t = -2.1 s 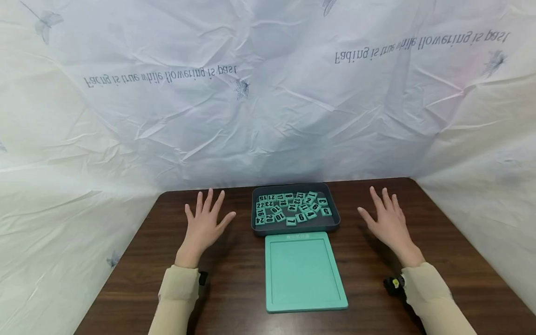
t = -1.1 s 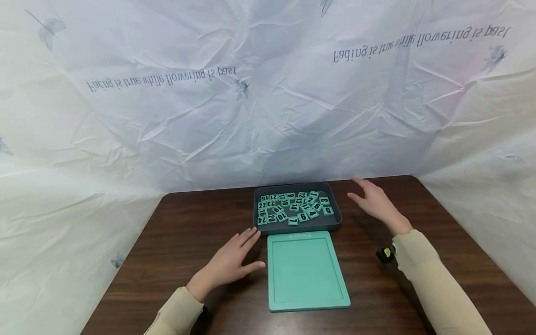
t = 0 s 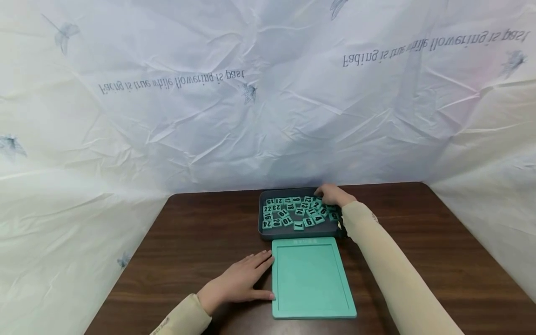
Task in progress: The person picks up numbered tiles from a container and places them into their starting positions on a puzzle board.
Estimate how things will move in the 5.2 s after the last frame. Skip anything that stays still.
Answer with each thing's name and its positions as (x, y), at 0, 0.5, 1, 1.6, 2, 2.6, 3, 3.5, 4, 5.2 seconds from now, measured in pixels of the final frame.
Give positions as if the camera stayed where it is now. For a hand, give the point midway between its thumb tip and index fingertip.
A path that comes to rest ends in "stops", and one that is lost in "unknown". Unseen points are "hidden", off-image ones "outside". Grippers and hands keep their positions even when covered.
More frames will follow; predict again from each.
green number 1 tile: (318, 201) (319, 201) (319, 201) (319, 202) (320, 199) (319, 216) (319, 242) (321, 255) (312, 257) (299, 251)
mint green puzzle board: (312, 277) (312, 277) (312, 277) (312, 277) (312, 277) (312, 277) (320, 277) (330, 276) stops
right hand: (322, 197) (322, 203) (323, 202) (323, 204) (323, 202) (319, 221) (320, 248) (325, 262) (321, 263) (309, 248)

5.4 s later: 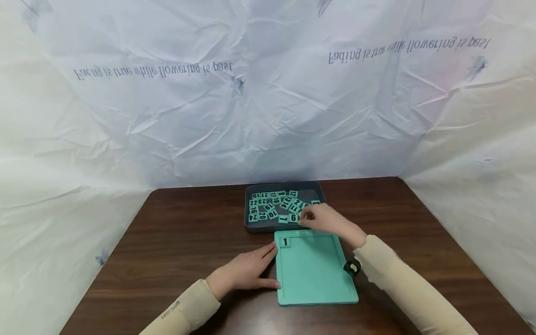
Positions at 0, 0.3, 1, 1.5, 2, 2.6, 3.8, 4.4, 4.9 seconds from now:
green number 2 tile: (297, 202) (297, 202) (297, 202) (297, 203) (298, 203) (298, 198) (298, 239) stops
right hand: (301, 224) (305, 199) (301, 205) (303, 206) (302, 207) (297, 201) (299, 242) stops

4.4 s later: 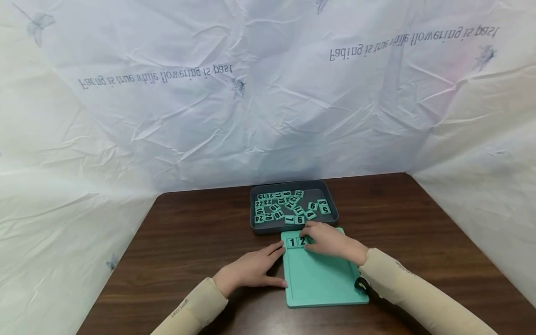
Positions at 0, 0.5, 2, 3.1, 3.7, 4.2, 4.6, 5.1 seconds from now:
right hand: (304, 246) (303, 245) (313, 183) (321, 201) (321, 201) (324, 202) (323, 194) (324, 198)

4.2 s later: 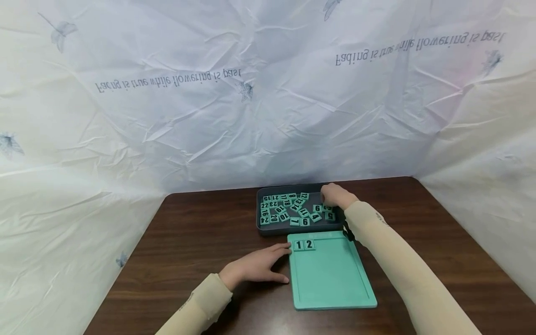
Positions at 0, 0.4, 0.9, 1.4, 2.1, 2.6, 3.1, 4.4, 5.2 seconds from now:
green number 3 tile: (327, 207) (328, 201) (325, 203) (325, 225) (320, 244) stops
right hand: (329, 204) (329, 196) (329, 200) (330, 222) (325, 244) (323, 244) (323, 249) (322, 206) (316, 205)

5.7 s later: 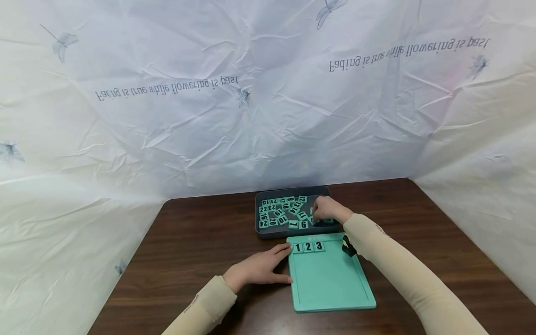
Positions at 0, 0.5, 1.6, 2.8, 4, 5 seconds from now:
green number 4 tile: (313, 220) (312, 219) (312, 219) (325, 211) (331, 244) (331, 244)
right hand: (315, 222) (312, 220) (318, 222) (327, 213) (333, 248) (327, 215)

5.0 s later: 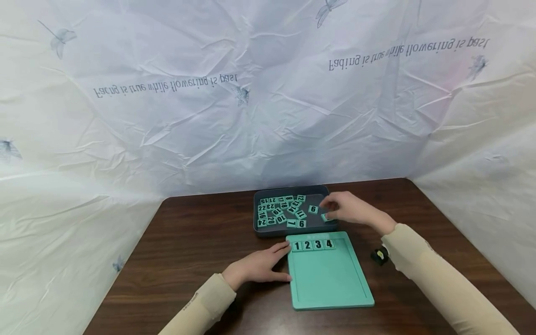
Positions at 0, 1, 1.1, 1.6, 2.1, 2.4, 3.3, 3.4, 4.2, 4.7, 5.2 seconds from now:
green number 5 tile: (326, 217) hidden hidden hidden (332, 218) (343, 219) hidden hidden (344, 220) stops
dark gray tile tray: (296, 211) (296, 211) (296, 211) (296, 211) (305, 210) (313, 211) (321, 209) stops
right hand: (325, 214) (318, 221) (320, 221) (323, 218) (333, 217) (343, 219) (353, 225) (351, 226) (344, 217) stops

